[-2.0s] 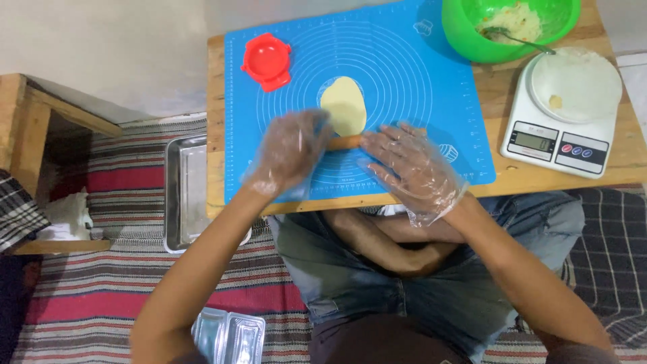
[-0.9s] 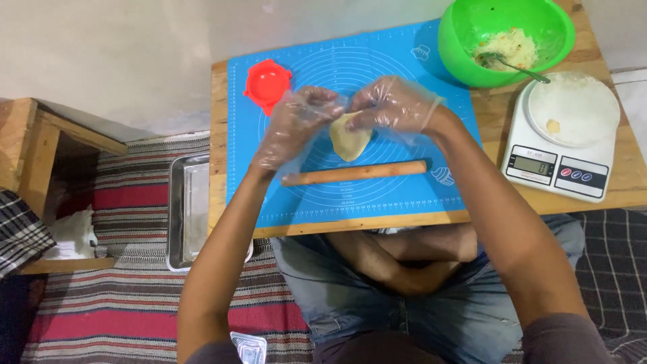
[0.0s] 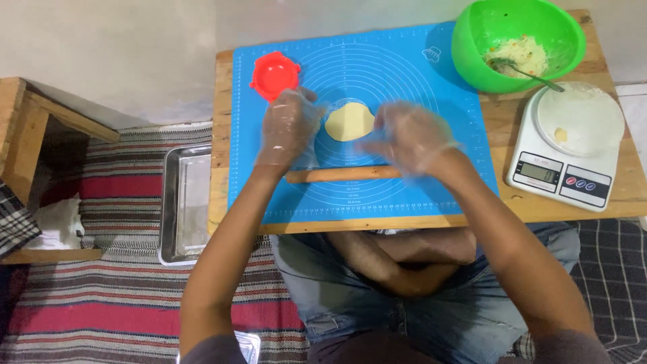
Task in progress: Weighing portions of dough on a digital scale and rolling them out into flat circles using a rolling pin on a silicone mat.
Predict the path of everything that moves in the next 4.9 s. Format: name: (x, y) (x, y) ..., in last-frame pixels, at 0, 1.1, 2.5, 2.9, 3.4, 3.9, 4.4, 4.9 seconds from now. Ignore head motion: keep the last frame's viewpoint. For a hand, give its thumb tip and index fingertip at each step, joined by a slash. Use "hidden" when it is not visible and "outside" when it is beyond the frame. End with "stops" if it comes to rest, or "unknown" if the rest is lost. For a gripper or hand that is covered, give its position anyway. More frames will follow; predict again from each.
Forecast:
wooden rolling pin: (356, 173) (351, 118) (357, 135) (350, 120) (345, 99) (341, 96) (341, 114) (353, 132)
left hand: (329, 111)/(316, 101) (334, 89)/(330, 84) (342, 121)/(328, 95) (339, 92)/(319, 66) (336, 68)/(324, 55) (332, 61)/(327, 57) (329, 97)/(324, 83) (354, 145)/(335, 112)
right hand: (364, 151)/(382, 133) (356, 88)/(357, 67) (375, 123)/(372, 94) (359, 87)/(362, 59) (349, 66)/(351, 45) (353, 60)/(358, 50) (350, 109)/(349, 71) (368, 141)/(362, 112)

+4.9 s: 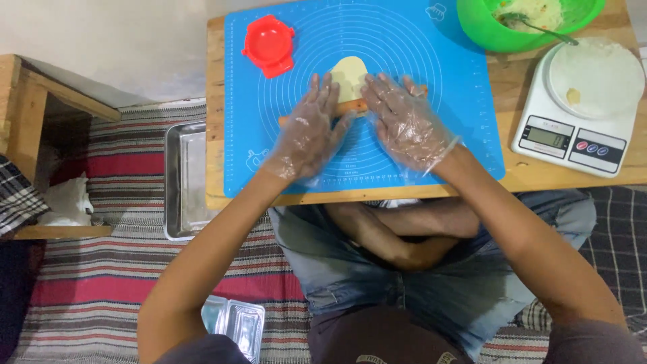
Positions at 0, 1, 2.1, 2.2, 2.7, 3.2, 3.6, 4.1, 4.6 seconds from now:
wooden rolling pin: (353, 106) (355, 144) (351, 121) (351, 121) (357, 126) (355, 73) (357, 86) (353, 99) (342, 105)
flat piece of pale dough: (350, 85) (351, 86) (342, 73) (346, 77) (357, 81) (351, 76) (357, 79) stops
left hand: (352, 119)/(333, 85) (355, 64)/(354, 51) (320, 53)/(317, 55) (327, 65)/(325, 64) (327, 71)/(327, 62) (325, 28)/(316, 20) (361, 24)/(349, 24) (375, 39)/(371, 15) (358, 50)/(353, 21)
right hand: (368, 115)/(361, 84) (381, 151)/(375, 132) (358, 67)/(368, 57) (365, 70)/(368, 63) (379, 135)/(381, 106) (381, 90)/(382, 68) (370, 101)/(373, 81) (342, 129)/(367, 84) (324, 153)/(345, 103)

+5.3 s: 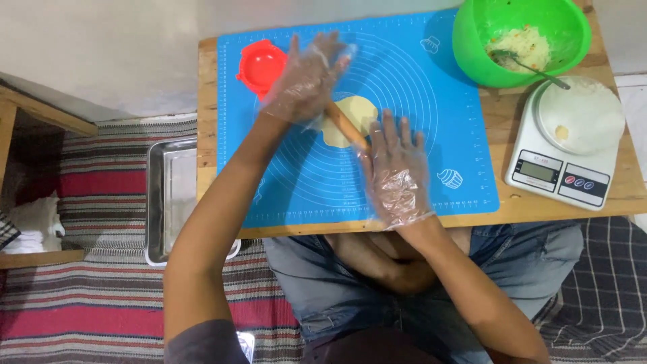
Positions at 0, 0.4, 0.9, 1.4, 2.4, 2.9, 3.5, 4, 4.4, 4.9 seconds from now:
wooden rolling pin: (345, 125) (362, 126) (367, 120) (384, 101) (353, 125) (349, 115) (340, 93) (341, 88) (344, 110) (351, 120)
flat piece of pale dough: (349, 121) (353, 122) (348, 124) (356, 113) (350, 120) (348, 117) (349, 114) (350, 108) (347, 114) (344, 106)
left hand: (344, 64)/(350, 46) (378, 71)/(374, 44) (389, 54)/(387, 40) (401, 43)/(402, 22) (335, 101)/(319, 87) (337, 94)/(303, 67) (319, 54)/(301, 31) (329, 69)/(326, 52) (337, 76)/(314, 50) (356, 111)/(324, 70)
right hand: (359, 150)/(375, 123) (356, 135)/(386, 95) (372, 118)/(403, 85) (381, 102)/(411, 65) (367, 128)/(368, 114) (346, 70)/(349, 45) (337, 34)/(342, 30) (336, 35)/(346, 26) (338, 59)/(341, 37) (350, 87)/(347, 55)

